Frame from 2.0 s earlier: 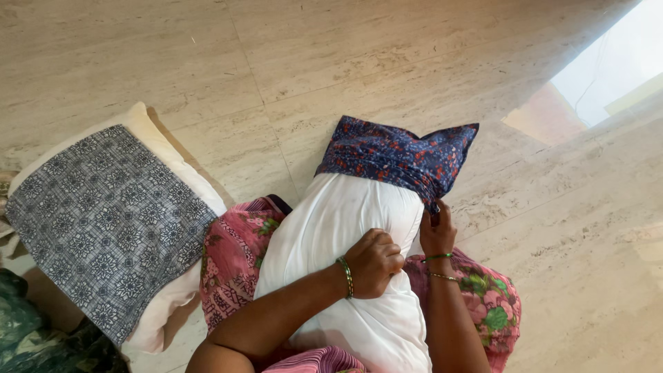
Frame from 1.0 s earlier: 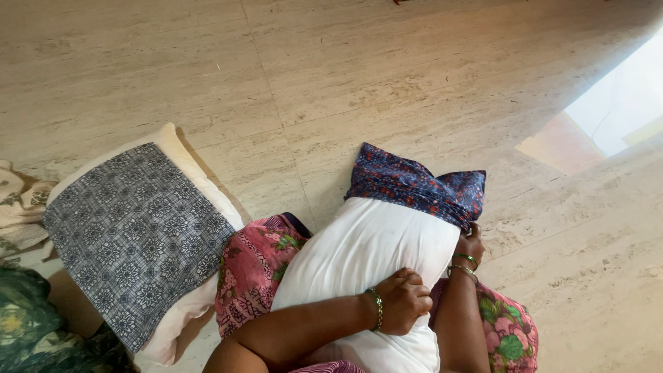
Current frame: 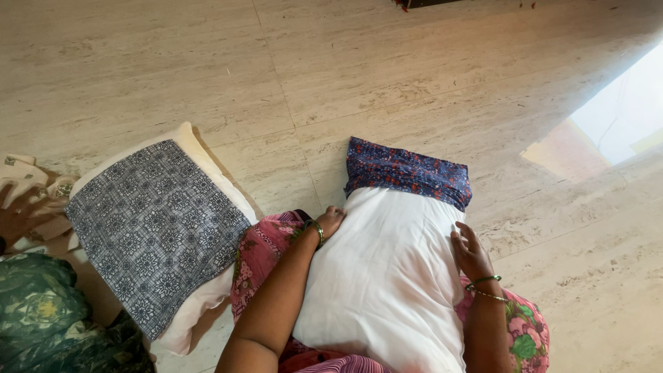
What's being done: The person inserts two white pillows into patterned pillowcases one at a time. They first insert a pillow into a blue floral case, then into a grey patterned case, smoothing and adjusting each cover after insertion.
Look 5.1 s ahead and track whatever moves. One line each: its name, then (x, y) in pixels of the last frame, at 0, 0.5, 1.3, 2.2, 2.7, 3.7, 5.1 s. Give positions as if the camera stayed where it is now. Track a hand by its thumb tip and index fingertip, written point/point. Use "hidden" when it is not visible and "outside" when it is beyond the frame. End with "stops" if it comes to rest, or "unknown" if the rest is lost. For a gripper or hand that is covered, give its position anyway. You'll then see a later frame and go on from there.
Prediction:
white pillow: (385, 275) (387, 277) (411, 277) (408, 279) (408, 277) (401, 269) (379, 278)
blue floral pillowcase: (408, 174) (408, 174) (430, 175) (403, 181) (400, 179) (384, 176) (389, 170)
left hand: (344, 208)/(334, 208) (344, 212)/(333, 214) (374, 224)/(383, 221) (362, 201)/(353, 187) (354, 198)/(354, 185) (331, 188)/(328, 181) (422, 239)/(434, 239)
right hand: (454, 235)/(457, 225) (450, 239)/(455, 229) (368, 229)/(379, 227) (361, 259)/(375, 264) (360, 265)/(373, 271) (351, 272)/(362, 278) (441, 250)/(433, 247)

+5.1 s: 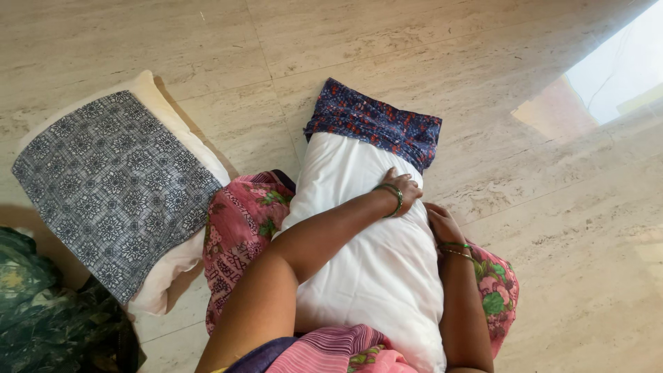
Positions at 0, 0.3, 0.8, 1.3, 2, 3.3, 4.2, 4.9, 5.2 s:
white pillow: (360, 236) (362, 232) (358, 220) (360, 223) (360, 232) (369, 186) (407, 170) (405, 166) (400, 169)
blue floral pillowcase: (375, 122) (382, 122) (381, 117) (366, 99) (366, 99) (302, 94) (244, 91) (235, 93) (243, 107)
left hand: (406, 198)/(419, 198) (407, 206)/(415, 206) (399, 218)/(411, 217) (391, 187)/(396, 178) (324, 165)/(315, 157) (259, 116)/(258, 121) (274, 120)/(264, 113) (270, 104)/(264, 96) (300, 76)/(297, 64)
right hand: (425, 208)/(417, 205) (427, 186)/(436, 178) (432, 164)/(431, 168) (429, 169)/(426, 169) (339, 197)/(340, 162) (366, 183)/(378, 196) (410, 185)/(427, 165) (400, 201)/(399, 197) (380, 204)/(388, 192)

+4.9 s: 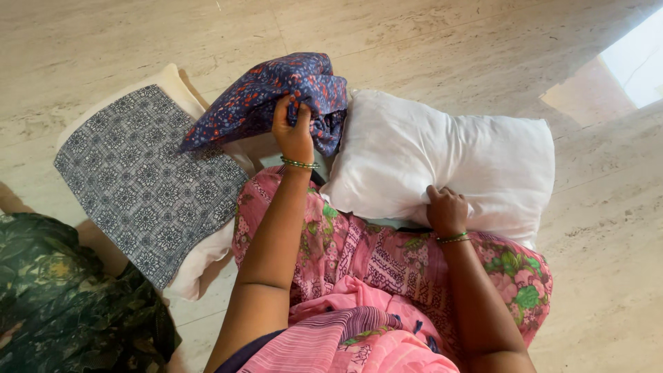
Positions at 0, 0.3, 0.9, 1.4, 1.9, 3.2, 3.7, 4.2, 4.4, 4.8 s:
blue floral pillowcase: (278, 98) (305, 124) (439, 146) (501, 201) (576, 97) (462, 208) (452, 167) (461, 166) (474, 166) (462, 160)
left hand: (305, 103)/(299, 95) (350, 82)/(346, 68) (404, 127)/(386, 62) (328, 148)/(350, 126) (401, 58)/outside (359, 201)/(367, 189) (371, 158)/(362, 162) (380, 187)/(383, 179) (384, 179)/(388, 172) (383, 154)/(377, 154)
right hand: (434, 199)/(433, 195) (414, 203)/(422, 191) (515, 192)/(515, 179) outside outside (624, 274)/(626, 273) (528, 202)/(532, 204) (555, 211)/(552, 212) (582, 214)/(578, 219) (554, 206)/(544, 205)

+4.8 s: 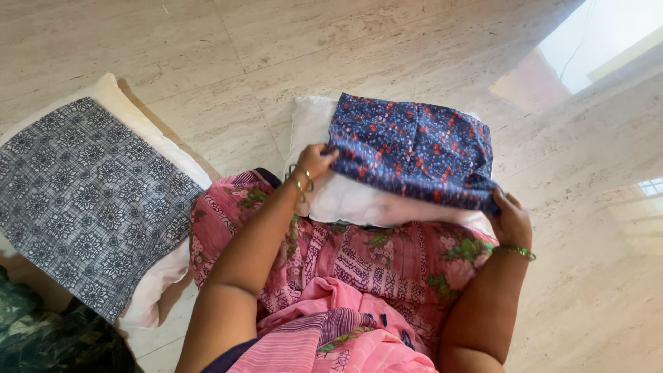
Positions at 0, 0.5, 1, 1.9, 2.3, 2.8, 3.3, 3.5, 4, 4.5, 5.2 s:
white pillow: (390, 169) (390, 169) (390, 169) (390, 165) (403, 158) (488, 182) (583, 272) (580, 272) (563, 254) stops
blue floral pillowcase: (412, 152) (397, 139) (390, 164) (392, 159) (408, 152) (497, 179) (599, 268) (595, 273) (579, 257) stops
off-white pillow: (101, 202) (101, 202) (101, 202) (101, 202) (101, 202) (101, 202) (101, 202) (101, 202) (101, 202) (99, 188) (225, 103)
grey patterned pillowcase: (91, 201) (91, 201) (91, 201) (91, 201) (91, 201) (91, 201) (91, 201) (91, 201) (91, 201) (89, 189) (217, 96)
left hand: (339, 152)/(333, 152) (317, 170)/(314, 162) (314, 188)/(299, 182) (333, 172)/(313, 150) (353, 163)/(334, 143) (435, 186)/(429, 158) (493, 260)/(495, 244) (471, 252)/(478, 237) (152, 197)/(123, 191) (144, 249)/(78, 248) (219, 168)/(202, 131)
right hand: (501, 190)/(493, 190) (494, 185)/(504, 189) (468, 208)/(476, 218) (407, 164)/(416, 144) (423, 156)/(432, 139) (514, 189)/(528, 178) (623, 284)/(640, 284) (602, 292)/(631, 296) (410, 170)/(412, 161) (245, 227)/(236, 217) (304, 205)/(302, 189)

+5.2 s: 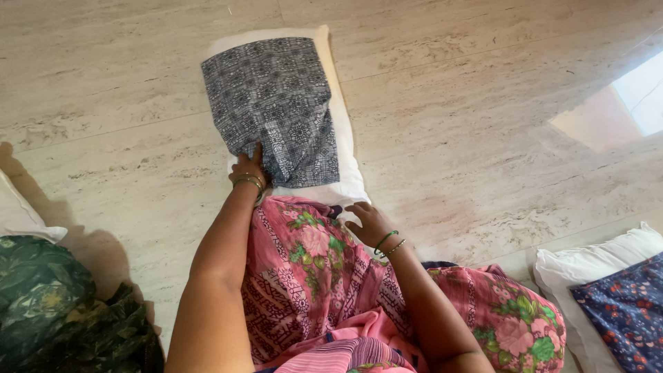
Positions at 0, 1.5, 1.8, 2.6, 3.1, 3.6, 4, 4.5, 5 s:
off-white pillow: (282, 116) (398, 152) (412, 179) (423, 189) stops
grey patterned pillowcase: (276, 109) (398, 143) (415, 167) (428, 184) (430, 182) (425, 184) (415, 185) (409, 185) (405, 191)
left hand: (269, 177)/(258, 140) (410, 234)/(425, 212) (391, 196)/(395, 181) (364, 183)/(349, 159) (355, 175)/(342, 163) (343, 164)/(339, 157) (345, 167)/(333, 150) (371, 180)/(358, 161) (365, 175)/(327, 152)
right hand: (346, 224)/(346, 208) (431, 214)/(441, 213) (476, 241)/(492, 237) (466, 231)/(475, 223) (488, 232)/(510, 220) (491, 235)/(498, 233) (473, 232)/(479, 232) (471, 231)/(478, 229) (363, 302)/(360, 294)

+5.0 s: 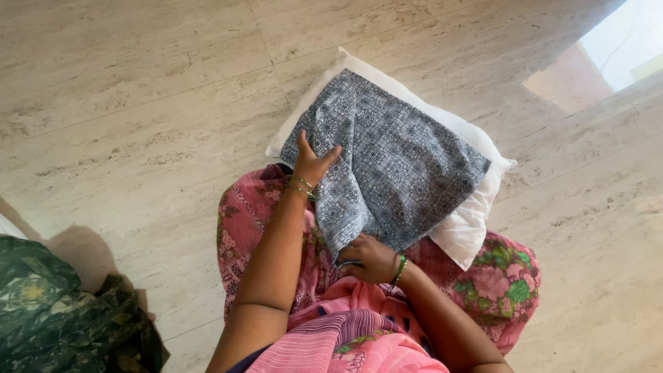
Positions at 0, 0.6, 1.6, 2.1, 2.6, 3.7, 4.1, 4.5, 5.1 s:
grey patterned pillowcase: (381, 161) (382, 170) (392, 151) (374, 142) (369, 140) (362, 141) (365, 139) (356, 135) (353, 132)
left hand: (340, 147)/(300, 128) (342, 163)/(318, 146) (306, 145)/(280, 137) (366, 194)/(370, 158) (305, 154)/(307, 144) (356, 173)/(348, 144) (366, 169)/(356, 143) (423, 226)/(407, 179) (398, 219)/(402, 193)
right hand: (346, 271)/(342, 263) (461, 179)/(484, 164) (504, 201)/(507, 198) (451, 204)/(448, 196) (448, 217)/(445, 213) (448, 189)/(457, 188) (467, 180)/(466, 182) (428, 190)/(435, 167) (416, 188)/(413, 183)

